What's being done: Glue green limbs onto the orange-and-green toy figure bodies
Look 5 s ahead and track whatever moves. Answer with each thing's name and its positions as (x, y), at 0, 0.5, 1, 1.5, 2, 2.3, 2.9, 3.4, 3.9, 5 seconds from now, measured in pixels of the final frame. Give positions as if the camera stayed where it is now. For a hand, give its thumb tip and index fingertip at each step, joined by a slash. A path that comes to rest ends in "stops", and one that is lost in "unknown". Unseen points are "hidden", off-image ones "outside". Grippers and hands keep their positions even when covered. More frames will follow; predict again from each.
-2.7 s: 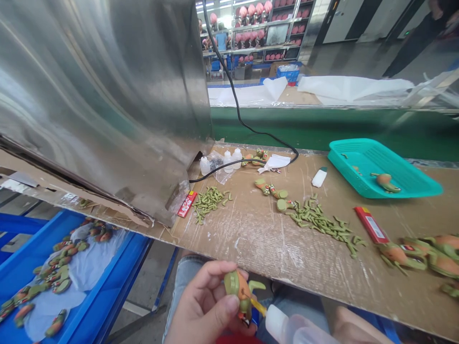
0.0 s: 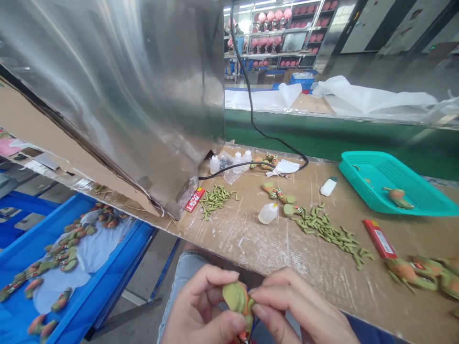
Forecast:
orange-and-green toy figure: (239, 306) (245, 303) (250, 300) (377, 262) outside (450, 265) stops
white glue bottle with yellow nozzle: (268, 213) (268, 213) (268, 213) (268, 213) (268, 213) (270, 218) (268, 235) stops
red glue tube: (380, 240) (380, 240) (380, 240) (380, 240) (380, 240) (366, 228) (281, 234) stops

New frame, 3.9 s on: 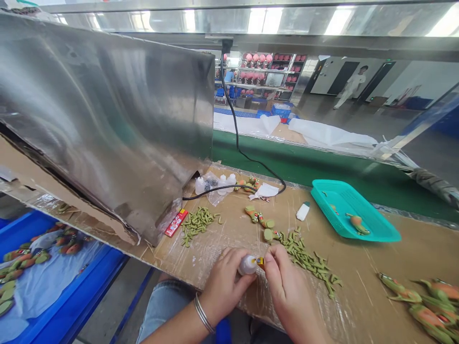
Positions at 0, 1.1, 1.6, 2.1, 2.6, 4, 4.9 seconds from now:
white glue bottle with yellow nozzle: (247, 265) (247, 264) (247, 264) (247, 265) (248, 264) hidden outside
red glue tube: (263, 262) (263, 262) (262, 263) (262, 262) (266, 260) (373, 266) (373, 266)
right hand: (266, 255)/(265, 264) (267, 254)/(267, 264) (264, 253)/(265, 264) (266, 256)/(265, 264) (274, 253)/(271, 259) (300, 331)/(296, 319) unknown

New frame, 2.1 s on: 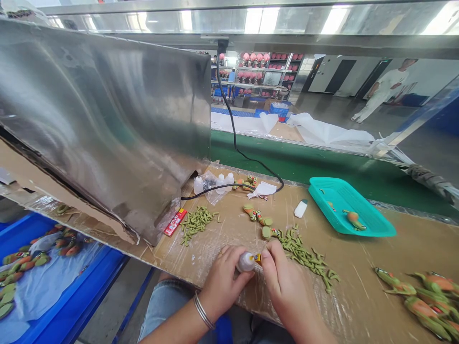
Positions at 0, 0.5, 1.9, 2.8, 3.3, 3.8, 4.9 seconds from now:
white glue bottle with yellow nozzle: (245, 262) (247, 261) hidden outside (263, 295) (279, 280) (308, 218)
red glue tube: (260, 259) (265, 257) (369, 260) stops
limbless orange-and-green toy body: (271, 232) (271, 232) (271, 232) (271, 232) (271, 232) (267, 230) (248, 247)
limbless orange-and-green toy body: (250, 210) (250, 210) (250, 210) (250, 210) (250, 210) hidden (222, 230)
right hand: (264, 252)/(263, 261) (271, 249)/(268, 256) (295, 322)/(292, 312) unknown

